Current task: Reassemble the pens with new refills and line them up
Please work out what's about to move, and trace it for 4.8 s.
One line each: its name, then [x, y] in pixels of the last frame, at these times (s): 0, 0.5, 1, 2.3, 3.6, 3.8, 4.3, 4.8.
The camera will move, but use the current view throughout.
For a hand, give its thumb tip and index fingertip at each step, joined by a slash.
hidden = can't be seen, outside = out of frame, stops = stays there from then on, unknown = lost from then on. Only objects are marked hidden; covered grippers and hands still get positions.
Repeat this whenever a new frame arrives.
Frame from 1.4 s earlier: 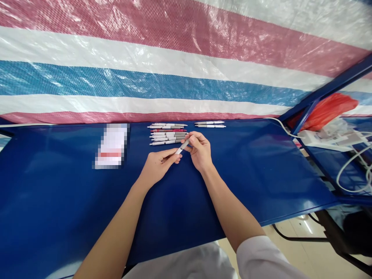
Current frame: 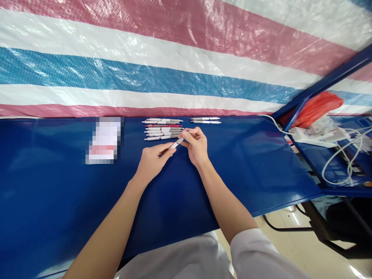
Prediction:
white pen with grey grip: [176, 143] [177, 150] [174, 149] [175, 146] [153, 137] [148, 138] [155, 138] [193, 139]
left hand: [175, 150]/[176, 145] [178, 154]/[180, 155] [175, 153]/[178, 151] [175, 152]/[177, 149] [162, 138]/[157, 137] [157, 136]/[154, 137] [153, 135]/[156, 139] [171, 155]/[174, 150]
right hand: [183, 131]/[190, 136] [186, 132]/[188, 138] [183, 135]/[182, 131] [183, 134]/[186, 134] [182, 132]/[178, 133] [171, 144]/[170, 138] [179, 136]/[177, 134] [213, 127]/[207, 131]

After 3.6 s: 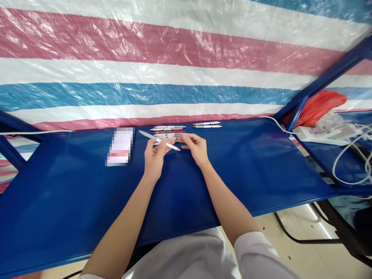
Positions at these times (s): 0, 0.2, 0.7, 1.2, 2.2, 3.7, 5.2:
white pen with grey grip: [159, 140] [155, 142] [160, 141] [194, 141] [192, 140] [195, 141] [193, 146]
left hand: [167, 140]/[163, 141] [162, 139]/[160, 141] [159, 139]/[162, 142] [176, 156]/[178, 152] [180, 163]/[177, 150] [180, 163]/[179, 150] [180, 152]/[180, 143]
right hand: [184, 136]/[181, 136] [175, 146]/[174, 141] [181, 138]/[180, 137] [211, 130]/[206, 134] [211, 134]/[209, 140] [216, 134]/[213, 139] [214, 132]/[208, 138]

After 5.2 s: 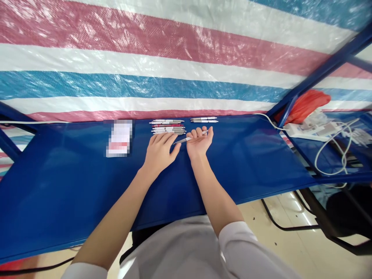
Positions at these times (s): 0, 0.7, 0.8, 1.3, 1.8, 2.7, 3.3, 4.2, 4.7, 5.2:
white pen with grey grip: [191, 138] [191, 137] [187, 138] [182, 142] [199, 125] [197, 121] [207, 123] stops
white pen barrel: [164, 135] [164, 135] [164, 135] [164, 135] [164, 135] [164, 135] [164, 135] [164, 135] [164, 135] [171, 136]
left hand: [178, 143]/[178, 135] [179, 145]/[179, 146] [178, 144]/[178, 146] [179, 145]/[178, 143] [179, 149]/[179, 142] [180, 148]/[178, 142] [176, 151]/[175, 143] [166, 145]/[167, 138] [168, 139]/[169, 137] [166, 139]/[169, 139]
right hand: [211, 125]/[204, 131] [202, 129]/[200, 122] [195, 134]/[190, 127] [188, 143]/[181, 142] [203, 128]/[196, 126] [199, 122]/[197, 123] [192, 129]/[188, 126] [177, 152]/[174, 145] [181, 148]/[177, 144] [181, 148]/[176, 144]

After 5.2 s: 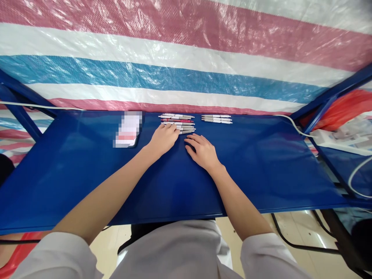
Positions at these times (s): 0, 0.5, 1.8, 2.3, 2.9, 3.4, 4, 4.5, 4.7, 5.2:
white pen barrel: [180, 132] [178, 138] [181, 141] [182, 136] [177, 135] [177, 139] [178, 141] [176, 139] [177, 137] [182, 133]
left hand: [174, 134]/[177, 134] [179, 139]/[181, 139] [186, 142]/[185, 145] [189, 136]/[189, 134] [184, 135]/[187, 139] [186, 137]/[188, 140] [185, 136]/[187, 139] [185, 136]/[186, 139] [185, 135]/[186, 137] [187, 138]/[186, 134]
right hand: [189, 145]/[184, 141] [192, 129]/[190, 128] [192, 121]/[194, 127] [197, 118]/[196, 120] [191, 121]/[192, 119] [192, 121]/[193, 119] [192, 122]/[193, 118] [195, 120]/[194, 119] [193, 122]/[195, 120] [192, 122]/[194, 120]

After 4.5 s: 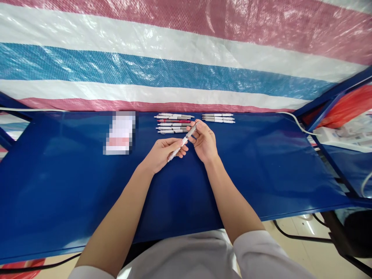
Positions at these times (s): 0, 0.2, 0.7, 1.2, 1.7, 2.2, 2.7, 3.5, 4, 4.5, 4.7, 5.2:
white pen barrel: [177, 150] [178, 147] [183, 141] [180, 146] [180, 152] [178, 152] [177, 143] [177, 152] [176, 154] [172, 151] stops
grey pen grip section: [191, 131] [192, 130] [191, 131] [191, 132] [191, 132] [190, 132] [188, 130] [192, 130] [211, 118] [186, 132] [186, 133] [187, 128]
dark pen refill: hidden hidden hidden hidden hidden hidden hidden hidden [182, 137] [172, 130] stops
left hand: [186, 142]/[187, 144] [185, 140]/[187, 141] [187, 143]/[186, 137] [188, 143]/[185, 138] [188, 144]/[190, 142] [187, 143]/[189, 143] [185, 140]/[185, 136] [187, 143]/[188, 140] [183, 144]/[185, 143] [175, 139]/[177, 136] stops
right hand: [197, 123]/[195, 121] [195, 125]/[197, 122] [193, 125]/[196, 122] [194, 125]/[195, 122] [194, 125]/[195, 120] [192, 127]/[193, 121] [191, 127]/[193, 123] [195, 125]/[196, 119] [217, 118]/[219, 109] [192, 136]/[185, 134] [191, 136]/[185, 137] [191, 133]/[183, 133]

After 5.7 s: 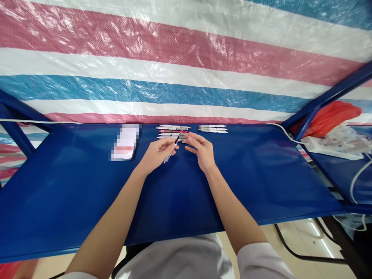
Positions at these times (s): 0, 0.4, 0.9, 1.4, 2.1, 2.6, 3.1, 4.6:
dark pen refill: [178, 138] [180, 143] [182, 144] [198, 142] [187, 148] stops
left hand: [178, 145]/[177, 142] [177, 149]/[179, 145] [181, 150]/[180, 148] [181, 152]/[183, 149] [170, 145]/[165, 139] [173, 148]/[167, 141] [177, 154]/[180, 151] [170, 145]/[165, 139]
right hand: [188, 138]/[188, 134] [186, 140]/[184, 138] [185, 141]/[186, 140] [210, 132]/[210, 127] [191, 138]/[190, 135] [190, 138]/[189, 137] [190, 138]/[190, 136] [187, 142]/[185, 140]

